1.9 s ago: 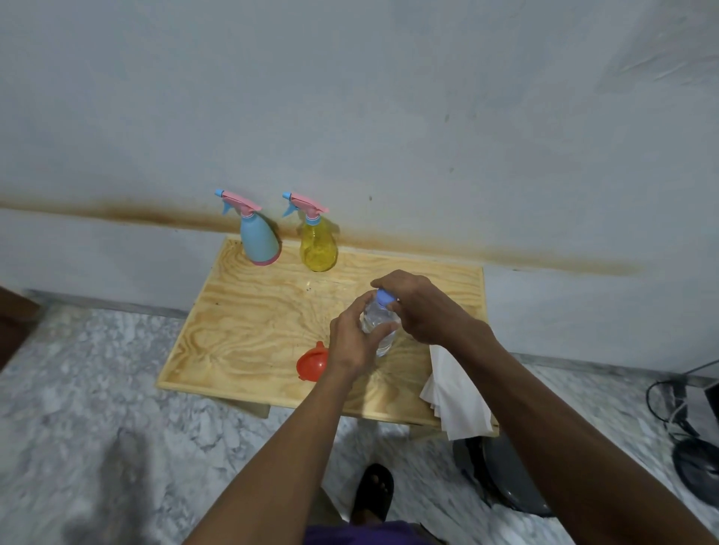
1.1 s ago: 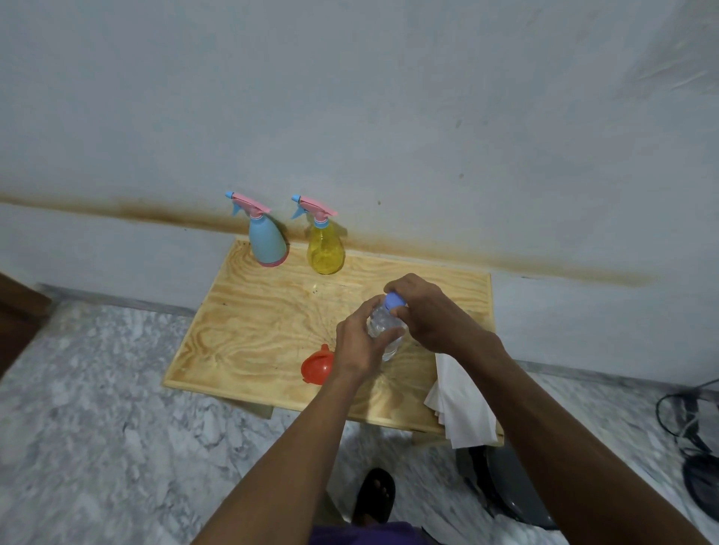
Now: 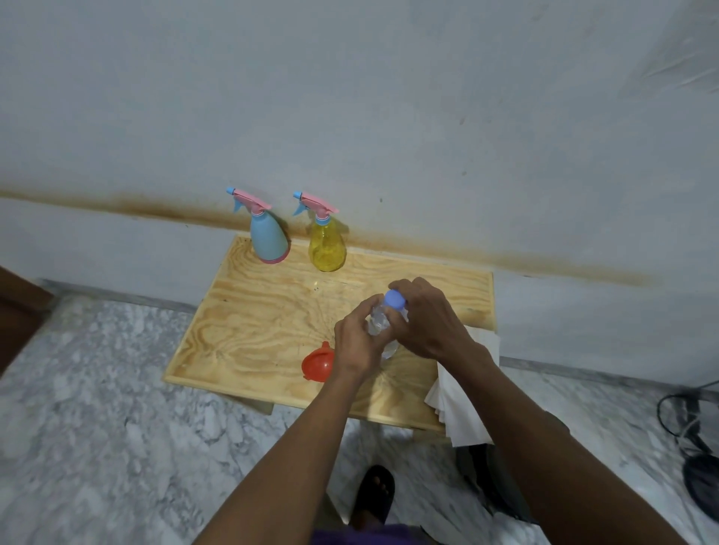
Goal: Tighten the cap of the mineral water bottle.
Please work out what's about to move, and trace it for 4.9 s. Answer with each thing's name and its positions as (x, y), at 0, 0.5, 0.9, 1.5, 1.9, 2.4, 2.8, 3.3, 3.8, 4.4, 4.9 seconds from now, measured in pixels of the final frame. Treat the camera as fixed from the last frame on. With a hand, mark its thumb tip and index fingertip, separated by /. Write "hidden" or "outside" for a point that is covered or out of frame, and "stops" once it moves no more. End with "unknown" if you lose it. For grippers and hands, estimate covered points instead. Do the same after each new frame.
clear water bottle with blue cap: (386, 325) (387, 323) (387, 323) (387, 327) (389, 330) (388, 328) (388, 326) (391, 325) (474, 265) (468, 252) (468, 251)
red plastic funnel: (318, 363) (318, 363) (318, 363) (318, 363) (331, 357) (333, 350) (331, 337) (335, 320) (393, 260) (419, 261) (416, 270)
left hand: (398, 319)/(386, 298) (398, 327)/(384, 297) (399, 327)/(385, 297) (326, 334)/(307, 318) (340, 332)/(322, 360) (334, 350)/(333, 346) (330, 326)/(326, 320) (333, 303)/(331, 296) (394, 249)/(392, 241) (425, 252)/(422, 246) (423, 263)/(416, 257)
right hand: (387, 308)/(393, 295) (384, 305)/(393, 290) (384, 305)/(393, 295) (385, 314)/(399, 298) (383, 312)/(401, 299) (383, 310)/(400, 295) (383, 306)/(401, 290) (388, 307)/(406, 293) (484, 233)/(503, 224) (479, 220)/(495, 211) (478, 220)/(495, 212)

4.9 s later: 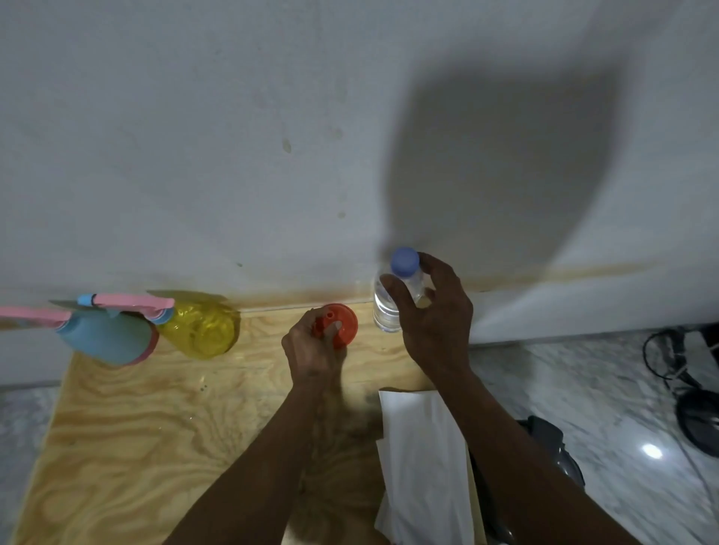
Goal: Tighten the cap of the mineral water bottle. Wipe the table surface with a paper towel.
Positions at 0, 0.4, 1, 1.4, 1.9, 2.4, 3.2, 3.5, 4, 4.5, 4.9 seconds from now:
white paper towel sheet: (425, 466) (425, 466) (425, 466) (421, 475) (430, 499) (352, 520) (279, 393) (242, 390) (156, 392) (102, 432) (165, 433)
left hand: (336, 326)/(327, 316) (328, 352)/(312, 331) (338, 529)/(321, 491) (338, 535)/(321, 487) (340, 540)/(321, 488) (267, 539)/(259, 505) (71, 493)/(70, 463) (73, 493)/(73, 461) (70, 494)/(71, 459) (63, 501)/(63, 469) (73, 514)/(74, 481)
right hand: (386, 277)/(412, 253) (407, 333)/(439, 305) (406, 488)/(423, 475) (427, 492)/(425, 496) (485, 496)/(475, 471) (355, 491)/(357, 481) (268, 397)/(292, 369) (230, 401)/(254, 371) (135, 412)/(160, 377) (111, 464)/(111, 431) (169, 474)/(182, 435)

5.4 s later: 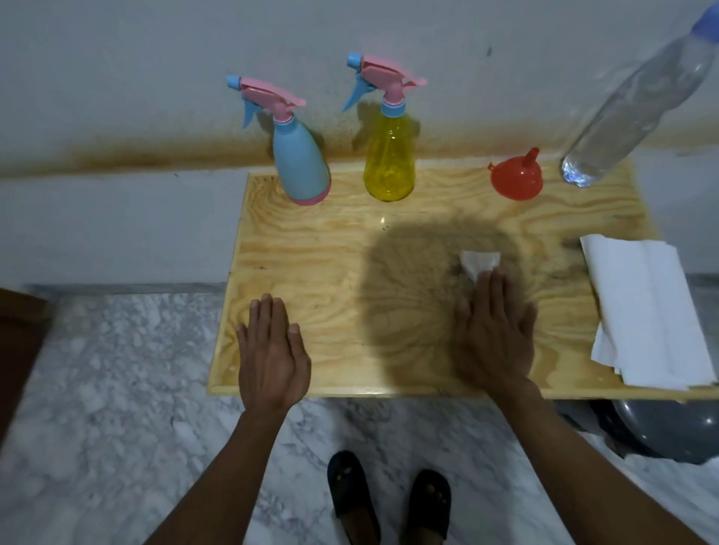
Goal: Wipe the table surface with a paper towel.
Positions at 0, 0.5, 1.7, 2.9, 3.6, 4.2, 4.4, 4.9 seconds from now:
white paper towel sheet: (481, 272) (325, 284) (337, 331) outside outside outside outside outside
left hand: (289, 325)/(272, 301) (264, 335)/(258, 307) (292, 348)/(278, 321) outside outside outside outside outside
right hand: (467, 301)/(488, 274) (315, 323)/(328, 287) (347, 354)/(355, 348) outside outside outside outside outside

